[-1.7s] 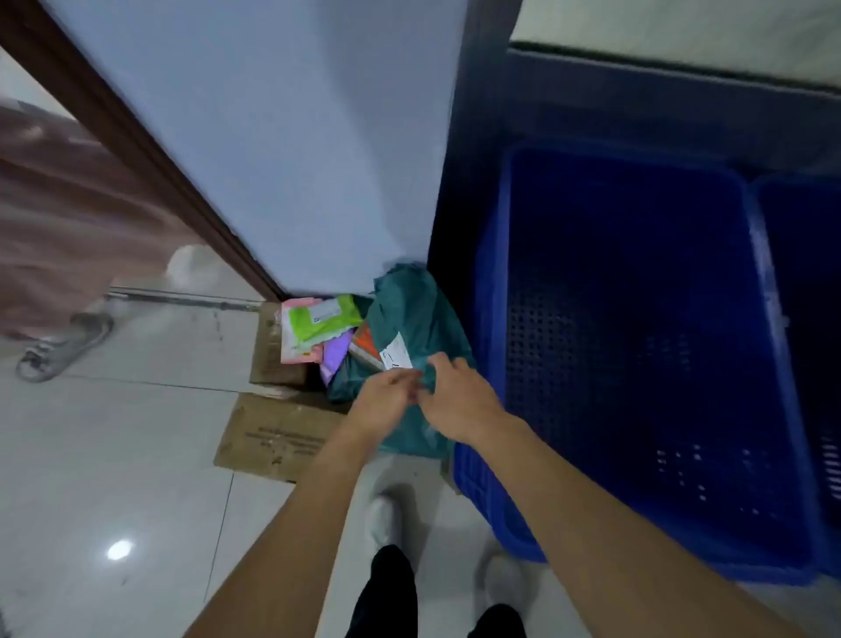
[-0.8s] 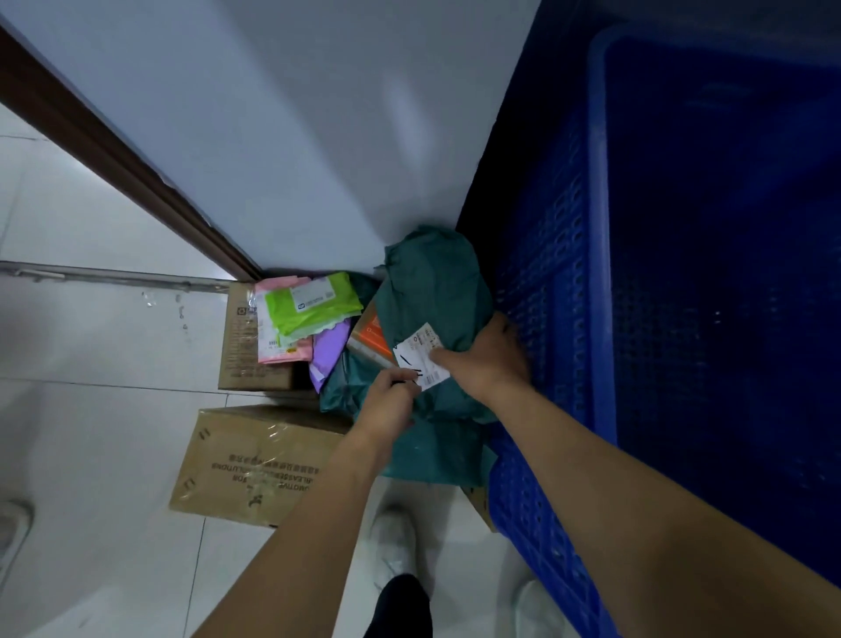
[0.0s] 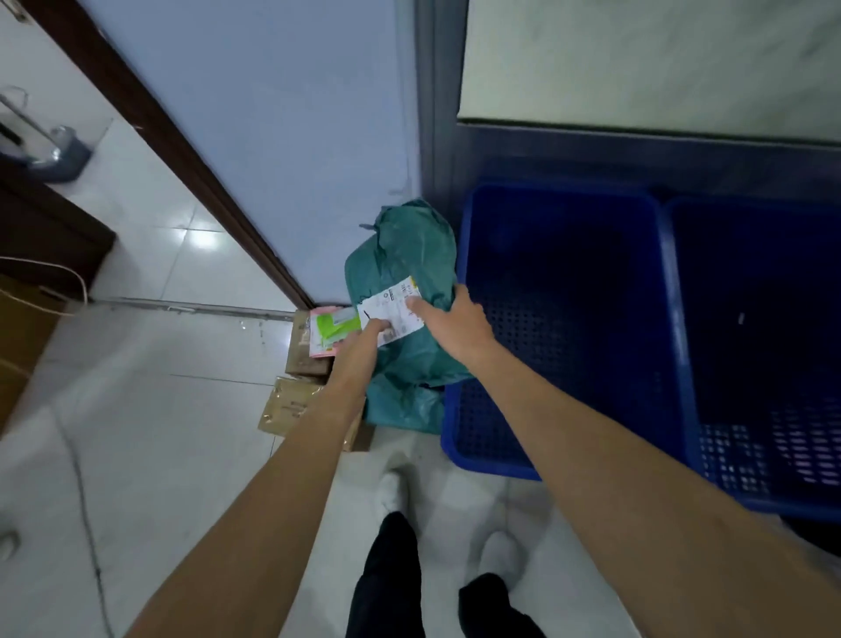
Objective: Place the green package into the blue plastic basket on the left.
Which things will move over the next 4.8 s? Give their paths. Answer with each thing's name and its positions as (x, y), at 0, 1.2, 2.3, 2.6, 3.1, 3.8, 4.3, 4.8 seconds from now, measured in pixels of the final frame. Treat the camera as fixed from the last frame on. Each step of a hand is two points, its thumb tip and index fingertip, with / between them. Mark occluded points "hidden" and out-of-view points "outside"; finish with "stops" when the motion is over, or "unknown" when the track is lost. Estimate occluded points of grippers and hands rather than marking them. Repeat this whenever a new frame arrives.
green package with large white label: (407, 292) (548, 267) (590, 331) (558, 375) (512, 420) stops
left hand: (389, 322)/(395, 326) (573, 285)/(545, 287) (564, 303)/(502, 311) (538, 354)/(490, 354) (501, 400)/(467, 409) (487, 427)/(478, 436) (539, 416)/(502, 394) (505, 373)/(472, 371)
right hand: (405, 296)/(442, 288) (620, 316)/(640, 287) (630, 325)/(643, 324) (587, 377)/(597, 372) (539, 426)/(548, 419) (531, 428)/(549, 426) (560, 406)/(572, 404) (549, 420)/(558, 439)

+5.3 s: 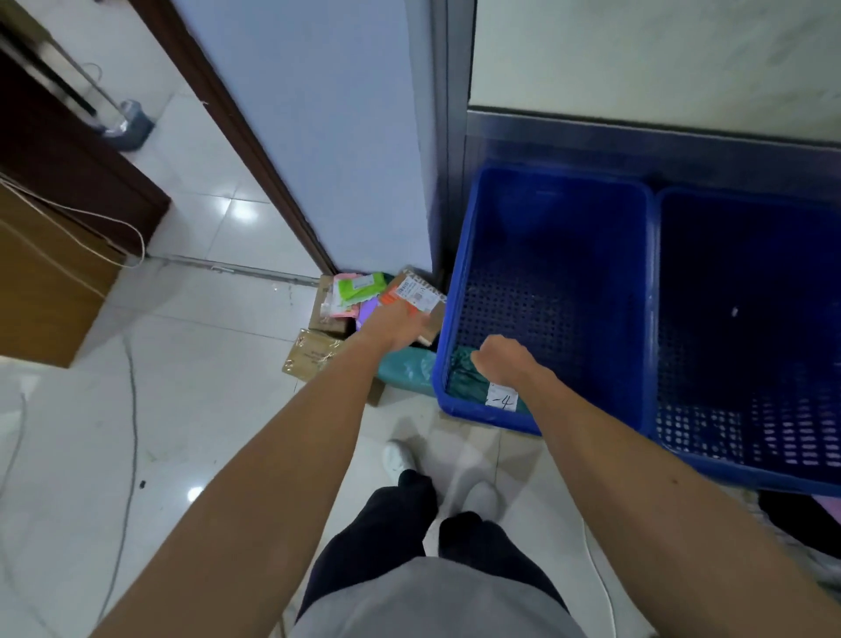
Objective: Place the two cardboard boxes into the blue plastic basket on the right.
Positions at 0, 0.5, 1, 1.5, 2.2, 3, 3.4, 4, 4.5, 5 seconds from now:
small cardboard box with orange stripe: (415, 301) (415, 301) (415, 301) (412, 302) (372, 270) (442, 237) (639, 339) (798, 385) outside outside
left hand: (427, 314)/(412, 320) (352, 289)/(351, 298) (362, 294)/(363, 293) (387, 303)/(386, 293) (339, 263)/(343, 261) (371, 199)/(375, 205) (561, 305)/(547, 312) (736, 330)/(700, 338) (825, 299)/(813, 314) (831, 305)/(808, 293)
right hand: (481, 357)/(491, 363) (404, 323)/(409, 333) (397, 321)/(417, 327) (423, 330)/(429, 337) (395, 298)/(397, 300) (482, 285)/(497, 276) (732, 410)/(733, 381) outside outside outside

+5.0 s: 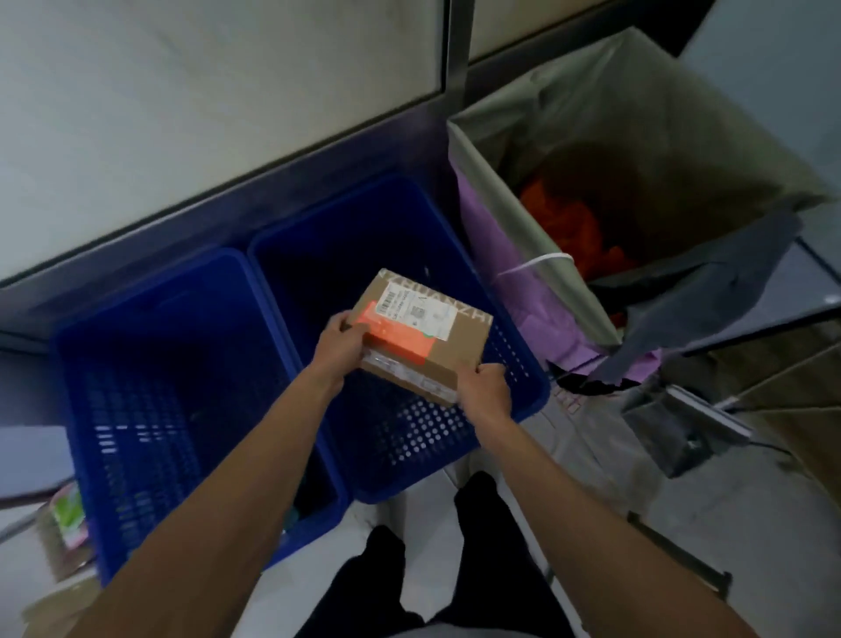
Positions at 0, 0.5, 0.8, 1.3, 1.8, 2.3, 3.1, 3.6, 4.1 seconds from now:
small cardboard box with orange stripe: (419, 333) (441, 355) (458, 367) (471, 380) (465, 376) stops
left hand: (367, 323)/(359, 314) (399, 334)/(397, 334) (420, 338)/(418, 339) (443, 361)/(434, 347) (435, 369)/(428, 352) (401, 408)/(400, 383) outside outside outside
right hand: (458, 364)/(464, 376) (459, 385)/(458, 390) (454, 393)/(458, 401) (462, 400)/(472, 410) (469, 380)/(475, 390) (427, 404)/(442, 415) outside outside outside

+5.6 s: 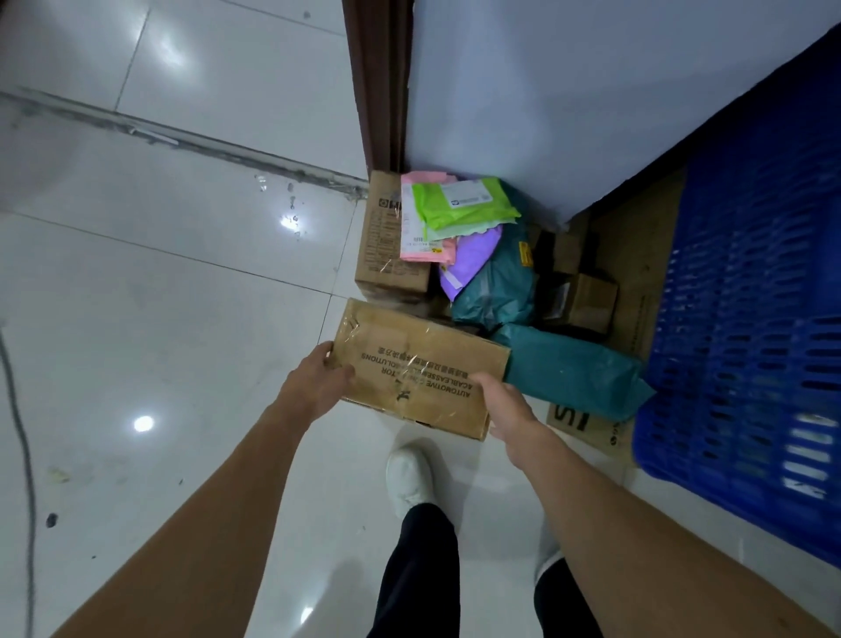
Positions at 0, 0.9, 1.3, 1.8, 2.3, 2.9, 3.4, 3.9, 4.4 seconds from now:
large taped cardboard box: (418, 368) (627, 343) hidden hidden hidden hidden hidden outside outside
left hand: (350, 371)/(338, 349) (388, 219)/(342, 353) unknown
right hand: (470, 370)/(477, 386) outside/(828, 357) unknown

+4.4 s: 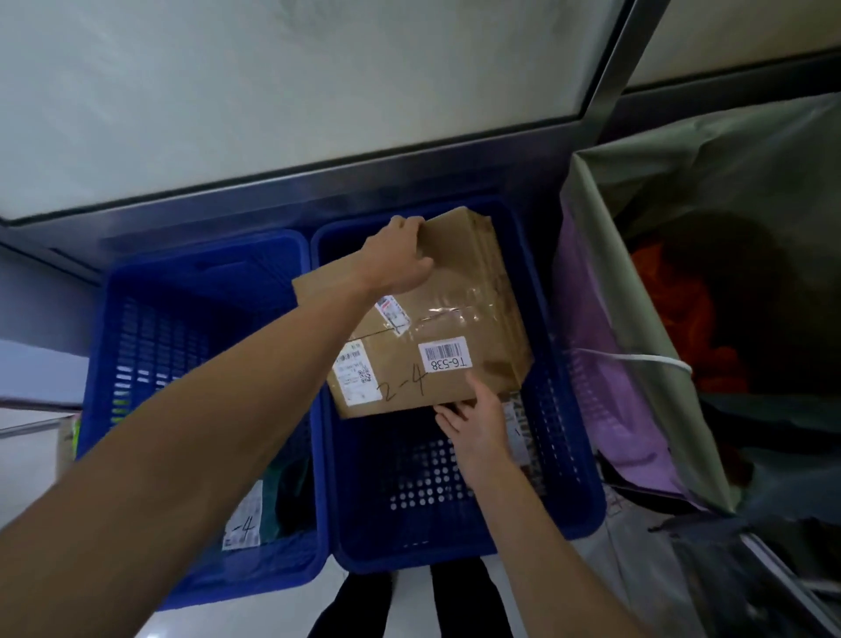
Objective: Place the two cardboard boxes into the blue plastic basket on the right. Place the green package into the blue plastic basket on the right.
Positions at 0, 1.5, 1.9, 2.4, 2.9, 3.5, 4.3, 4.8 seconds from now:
large taped cardboard box: (418, 316) (440, 330) (439, 319) (437, 327) stops
left hand: (430, 257)/(421, 218) (456, 382)/(452, 330) (433, 385)/(430, 340) (420, 401)/(411, 353) (319, 458)/(304, 404) outside outside outside
right hand: (459, 372)/(461, 375) (475, 349)/(468, 373) (458, 350)/(463, 366) (429, 381)/(440, 395) (335, 414)/(350, 426) (63, 578)/(69, 617) outside outside

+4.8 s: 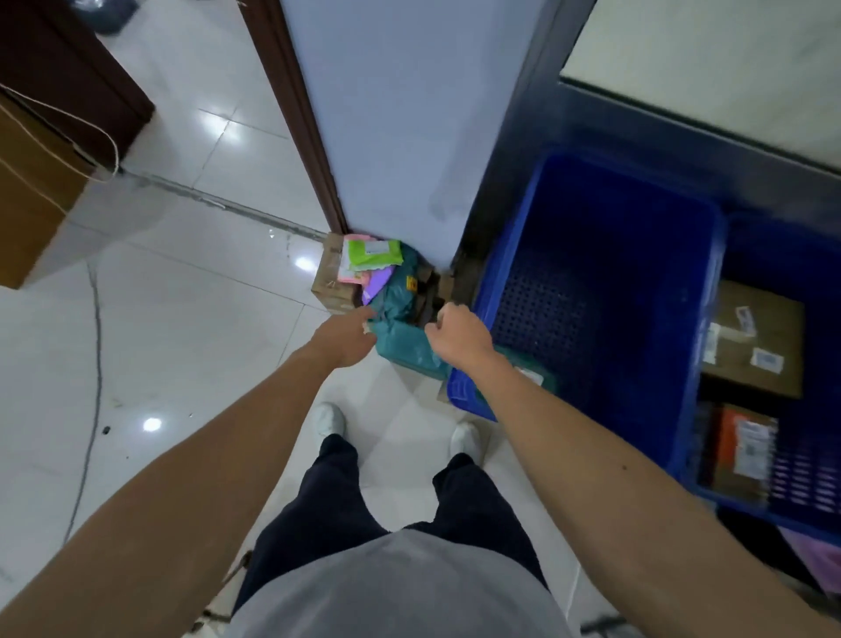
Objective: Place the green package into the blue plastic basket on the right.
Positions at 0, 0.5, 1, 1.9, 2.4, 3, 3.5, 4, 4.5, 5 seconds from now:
teal-green plastic package: (410, 347) (410, 347) (410, 347) (417, 346) (401, 323) (440, 269) (679, 280) outside outside (804, 276)
left hand: (369, 335)/(371, 312) (348, 339)/(362, 326) (374, 354)/(376, 329) (378, 345)/(379, 319) (360, 298)/(355, 289) (410, 212)/(414, 207) (711, 261)/(687, 275) outside/(828, 327) outside outside/(823, 212)
right hand: (431, 326)/(440, 331) (404, 365)/(422, 347) (403, 364)/(419, 324) (400, 365)/(420, 324) (366, 337)/(410, 299) (418, 251)/(509, 271) (688, 306)/(818, 346) outside outside outside

